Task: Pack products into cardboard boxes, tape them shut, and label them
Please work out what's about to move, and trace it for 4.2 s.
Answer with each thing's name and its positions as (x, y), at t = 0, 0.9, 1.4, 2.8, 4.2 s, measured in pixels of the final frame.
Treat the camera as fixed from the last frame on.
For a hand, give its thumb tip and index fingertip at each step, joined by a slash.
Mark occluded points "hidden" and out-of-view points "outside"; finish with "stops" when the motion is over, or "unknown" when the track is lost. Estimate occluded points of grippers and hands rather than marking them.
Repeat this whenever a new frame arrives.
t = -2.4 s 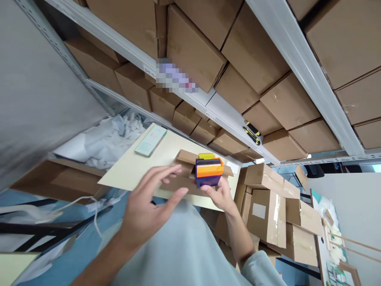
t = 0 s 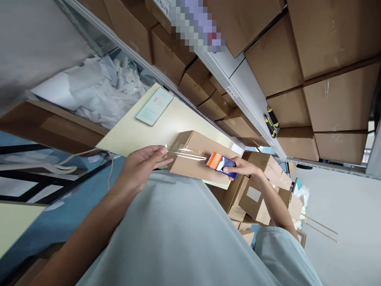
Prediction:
long brown cardboard box: (199, 159) (200, 160) (208, 160) (207, 160) (194, 157)
orange and blue tape dispenser: (221, 165) (221, 168) (221, 170) (251, 184) (251, 181)
left hand: (172, 149)/(165, 152) (180, 148)/(175, 148) (197, 145)/(186, 136) (193, 145)/(190, 147) (190, 146)/(187, 154)
right hand: (223, 172)/(227, 173) (222, 175)/(225, 176) (222, 181)/(227, 179) (255, 193)/(256, 196) (257, 188)/(254, 187)

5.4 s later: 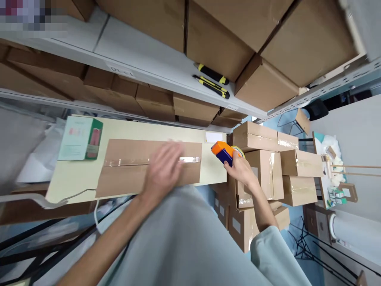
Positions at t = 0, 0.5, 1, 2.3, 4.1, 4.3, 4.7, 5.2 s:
long brown cardboard box: (149, 167) (141, 168) (141, 168) (159, 165) (153, 162) (153, 163) (150, 157) (149, 160)
orange and blue tape dispenser: (225, 153) (181, 86) (131, 50) (148, 58) stops
left hand: (182, 161)/(186, 147) (179, 127)/(183, 101) (143, 98)/(142, 73) (120, 162)/(110, 149) (100, 168)/(116, 169) (94, 155)/(114, 155) (76, 146)/(104, 146) (94, 164)/(99, 163)
right hand: (226, 162)/(230, 155) (188, 104)/(188, 100) (145, 61)/(144, 57) (196, 159)/(205, 149) (188, 176)/(185, 166) (195, 162)/(191, 159) (205, 155)/(191, 156) (193, 164)/(192, 164)

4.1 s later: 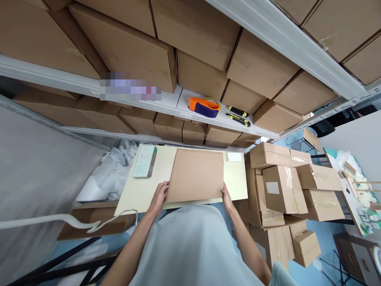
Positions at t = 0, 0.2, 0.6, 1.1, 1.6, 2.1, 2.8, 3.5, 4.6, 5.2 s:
long brown cardboard box: (196, 176) (196, 176) (198, 170) (196, 173) (194, 173) (193, 174) (186, 175) (192, 177) outside hidden
left hand: (166, 180)/(172, 181) (163, 170)/(169, 171) (159, 163)/(168, 164) (168, 175)/(166, 176) (156, 174)/(155, 173) (151, 177)/(150, 174) (131, 193)/(129, 195) (147, 189)/(145, 184) outside unknown
right hand: (222, 186)/(218, 179) (226, 174)/(221, 173) (236, 167)/(224, 170) (228, 175)/(224, 177) (231, 172)/(232, 181) (235, 172)/(233, 178) (200, 168)/(202, 163) (227, 171)/(234, 164) (113, 228)/(117, 204) outside

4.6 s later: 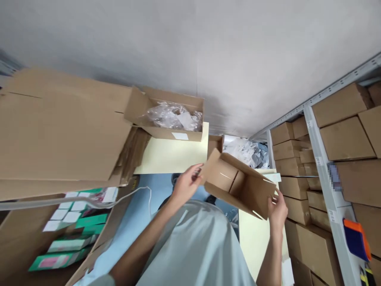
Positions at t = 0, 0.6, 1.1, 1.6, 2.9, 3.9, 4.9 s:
long brown cardboard box: (237, 185) (146, 146) stops
crumpled clear plastic wrap: (170, 116) (170, 116) (163, 118) (141, 126) (180, 150) (162, 142) (162, 142)
whitish plastic wrap piece: (187, 120) (187, 120) (187, 120) (187, 120) (187, 120) (164, 109) (134, 152)
left hand: (201, 176)/(203, 165) (110, 155)/(109, 142) (145, 111)/(150, 106) (122, 104)/(133, 104) (172, 156)/(179, 153) (149, 124)/(141, 104) (134, 150)/(143, 144)
right hand: (270, 196)/(273, 189) (202, 149)/(205, 141) (165, 112)/(162, 100) (125, 120)/(144, 97) (186, 156)/(180, 148) (160, 102)/(163, 106) (148, 136)/(145, 137)

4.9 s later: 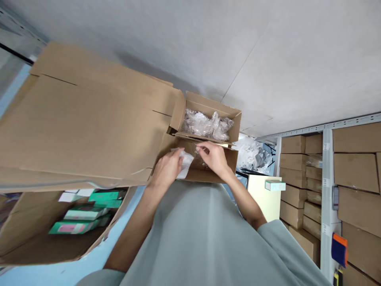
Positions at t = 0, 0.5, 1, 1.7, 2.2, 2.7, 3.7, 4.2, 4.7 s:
long brown cardboard box: (196, 162) (196, 162) (196, 162) (196, 162) (196, 162) (195, 162) (254, 203) (272, 234) (273, 230)
crumpled clear plastic wrap: (201, 161) (201, 161) (201, 161) (201, 161) (201, 161) (201, 161) (279, 223) (280, 252) (273, 233)
whitish plastic wrap piece: (185, 163) (196, 156) (196, 156) (196, 156) (196, 156) (196, 156) (257, 201) (271, 233) (271, 221)
crumpled clear plastic wrap: (205, 127) (204, 125) (214, 146) (203, 162) (195, 162) (182, 158) (257, 204) (281, 235) (284, 219)
left hand: (181, 158)/(185, 151) (184, 147)/(190, 140) (208, 149)/(212, 143) (199, 161)/(202, 156) (189, 166)/(196, 159) (164, 160)/(166, 146) (246, 189)/(247, 176) (282, 220)/(283, 212) (290, 208)/(287, 201)
right hand: (198, 149)/(195, 149) (202, 127)/(201, 128) (216, 145)/(217, 139) (195, 171)/(199, 161) (195, 166)/(191, 166) (215, 166)/(217, 157) (284, 235)/(273, 233) (295, 281)/(281, 273) (310, 266)/(301, 264)

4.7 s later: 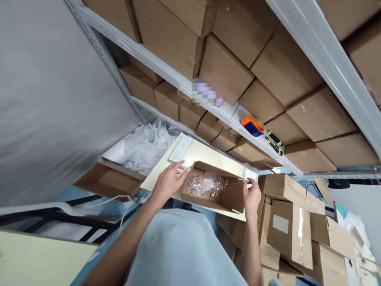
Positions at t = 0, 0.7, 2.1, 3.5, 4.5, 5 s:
long brown cardboard box: (213, 189) (204, 189) (204, 189) (212, 188) outside hidden
mint green product box: (180, 149) (178, 150) (216, 196) (219, 187) outside outside
crumpled clear plastic wrap: (218, 188) (218, 185) (218, 185) (220, 188) outside outside
crumpled clear plastic wrap: (195, 186) hidden (208, 180) (202, 186) hidden hidden
left hand: (187, 170)/(185, 163) (177, 162)/(169, 153) (198, 201)/(212, 188) (189, 186)/(184, 189) unknown
right hand: (246, 179)/(247, 179) (187, 144)/(180, 134) (230, 206)/(231, 190) (245, 197)/(243, 200) outside outside

